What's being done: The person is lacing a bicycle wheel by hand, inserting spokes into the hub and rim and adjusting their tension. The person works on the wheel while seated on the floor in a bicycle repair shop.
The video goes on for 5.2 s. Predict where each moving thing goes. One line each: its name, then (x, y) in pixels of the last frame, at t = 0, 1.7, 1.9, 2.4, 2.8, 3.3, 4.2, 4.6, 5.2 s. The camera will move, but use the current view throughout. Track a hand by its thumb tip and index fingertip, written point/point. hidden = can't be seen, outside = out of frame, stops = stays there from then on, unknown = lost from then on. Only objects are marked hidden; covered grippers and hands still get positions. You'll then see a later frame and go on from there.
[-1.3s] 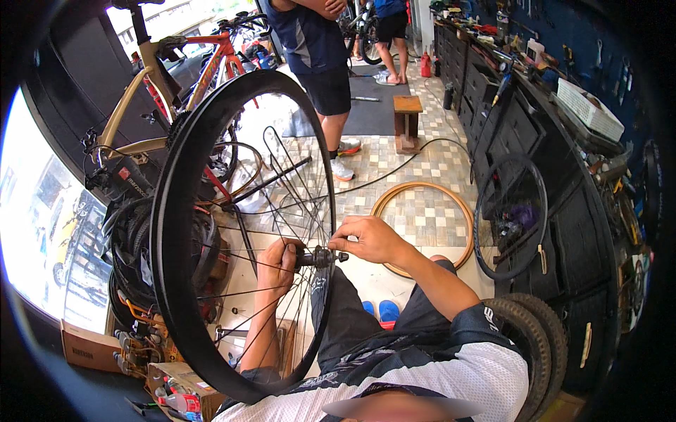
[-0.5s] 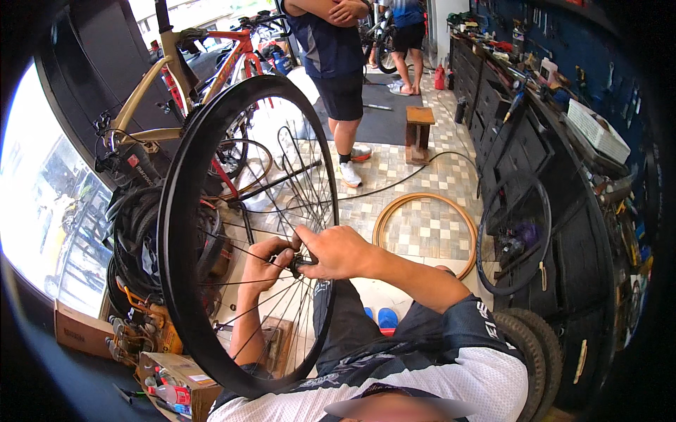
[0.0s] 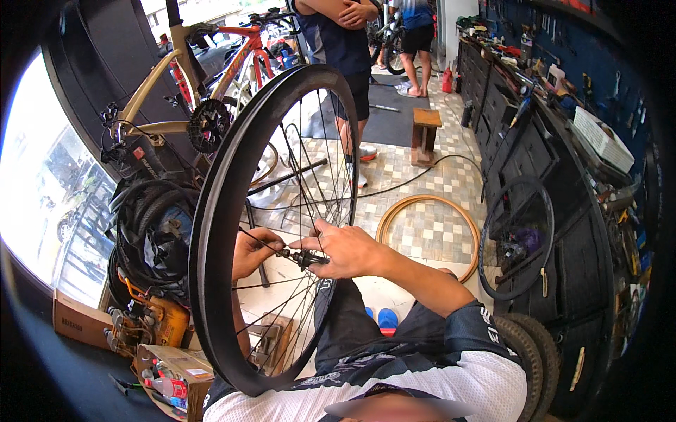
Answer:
black deep-rim spoked bicycle wheel: (294, 249) (282, 255) (293, 247) (288, 253) (285, 250) (280, 248) stops
left hand: (279, 248)/(279, 246) (282, 218)/(287, 206) (266, 219)/(257, 193) (225, 190)/(234, 159) (220, 185)/(231, 165) (215, 188)/(226, 165) (212, 186)/(224, 166) (216, 183)/(230, 169) (210, 178)/(230, 167)
right hand: (315, 270)/(296, 245) (294, 229)/(288, 220) (292, 219)/(289, 211) (284, 230)/(281, 221) (289, 219)/(284, 207) (328, 166)/(323, 131) (268, 193)/(260, 177) (271, 213)/(266, 195) (262, 215)/(257, 202)

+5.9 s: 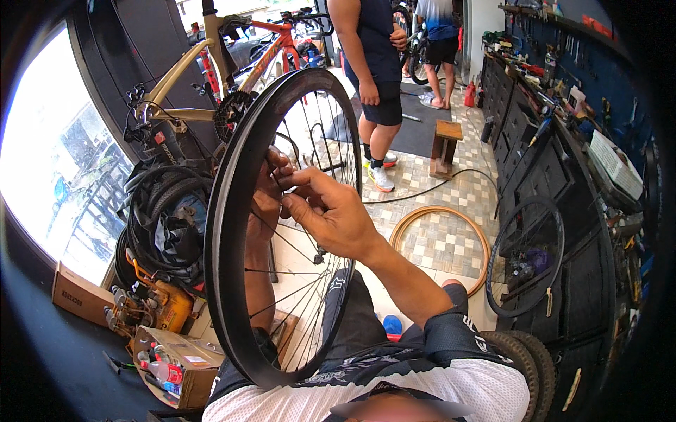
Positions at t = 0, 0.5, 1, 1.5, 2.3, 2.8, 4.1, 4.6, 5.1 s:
black deep-rim spoked bicycle wheel: (305, 239) (300, 240) (304, 238) (303, 241) (307, 242) (302, 244) (307, 247) (309, 248) (294, 250)
left hand: (247, 167)/(262, 157) (246, 164)/(259, 155) (251, 160)/(266, 153) (249, 163)/(263, 153) (262, 164)/(271, 145) (243, 173)/(247, 143) (244, 173)/(254, 149) (244, 174)/(251, 151) (237, 174)/(253, 160)

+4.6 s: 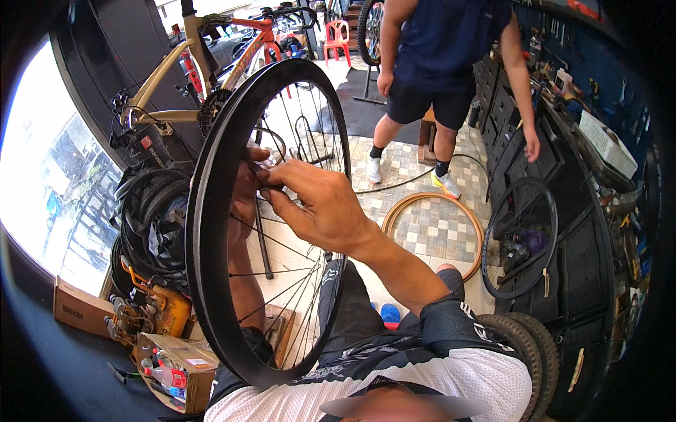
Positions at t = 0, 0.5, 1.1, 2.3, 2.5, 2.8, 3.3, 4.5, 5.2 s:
black deep-rim spoked bicycle wheel: (299, 238) (285, 240) (296, 235) (301, 225) (303, 224) (304, 225) (300, 226) (299, 226) (292, 224)
left hand: (232, 168)/(239, 145) (225, 168)/(241, 154) (235, 172)/(250, 148) (256, 125)/(270, 111) (271, 121)/(290, 106) (256, 128)/(268, 109) (256, 124)/(273, 109) (254, 125)/(268, 114) (250, 131)/(255, 117)
right hand: (271, 196)/(268, 180) (267, 198)/(263, 182) (293, 178)/(302, 159) (293, 163)/(289, 144) (297, 162)/(291, 144) (293, 161)/(290, 146) (288, 165)/(286, 145) (288, 170)/(285, 154) (314, 179)/(315, 172)

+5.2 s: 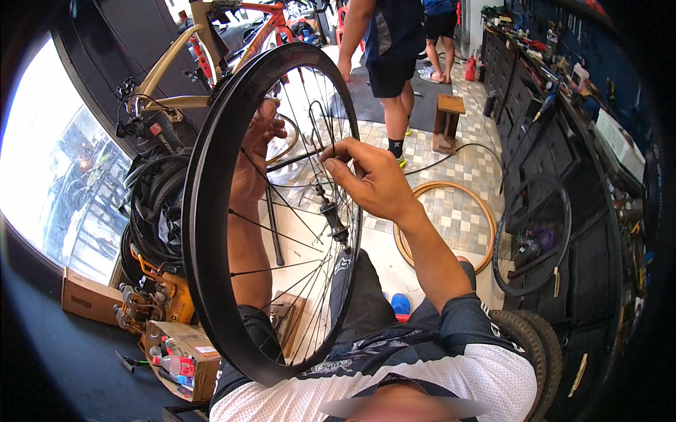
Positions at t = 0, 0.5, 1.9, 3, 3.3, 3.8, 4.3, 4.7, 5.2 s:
black deep-rim spoked bicycle wheel: (306, 216) (303, 220) (328, 223) (328, 210) (318, 208) (320, 211) (322, 213) (324, 220) (315, 220)
left hand: (260, 117)/(266, 101) (262, 108)/(279, 100) (252, 108)/(271, 98) (281, 104)/(297, 95) (283, 102)/(298, 95) (251, 164)/(278, 147) (292, 166)/(310, 173) (302, 161)/(307, 185) (319, 165)/(323, 178)
right hand: (330, 167)/(331, 160) (326, 192)/(326, 185) (337, 206)/(336, 207) (348, 197)/(338, 174) (342, 209)/(323, 177) (336, 215)/(323, 188) (357, 217)/(366, 188) (378, 217)/(360, 208) (375, 247)/(349, 216)

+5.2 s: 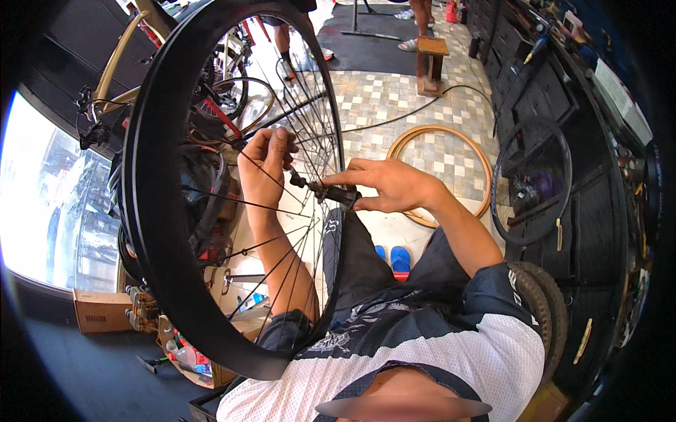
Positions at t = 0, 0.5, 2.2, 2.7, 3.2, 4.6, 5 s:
black deep-rim spoked bicycle wheel: (288, 191) (312, 191) (277, 202) (278, 193) (262, 195) (271, 202) (276, 203)
left hand: (283, 129)/(291, 142) (270, 65)/(257, 36) (190, 100)/(205, 72) (183, 102)/(202, 77) (184, 117)/(203, 72) (176, 106)/(200, 75) (187, 94)/(209, 70)
right hand: (359, 211)/(326, 180) (357, 212)/(324, 189) (360, 202)/(338, 196) (386, 195)/(387, 189) (408, 149)/(409, 138) (259, 151)/(259, 131) (245, 150)/(250, 130)

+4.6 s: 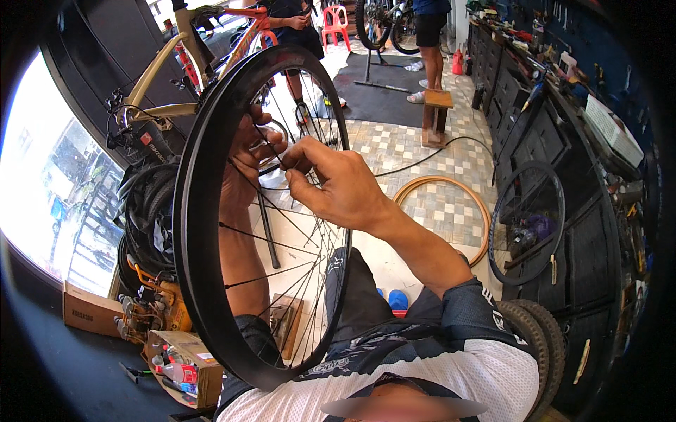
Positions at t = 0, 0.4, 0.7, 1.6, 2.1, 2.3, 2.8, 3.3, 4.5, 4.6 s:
left hand: (227, 128)/(250, 106) (238, 120)/(257, 104) (239, 121)/(260, 101) (244, 119)/(265, 101) (239, 122)/(256, 102) (229, 127)/(248, 105) (218, 130)/(240, 112) (216, 128)/(238, 113) unknown
right hand: (291, 178)/(293, 161) (280, 176)/(284, 160) (281, 171)/(283, 158) (292, 169)/(290, 158) (281, 167)/(282, 151) (276, 166)/(286, 148) (260, 176)/(264, 157) (257, 171)/(263, 159) (452, 381)/(440, 379) (448, 386)/(437, 382)

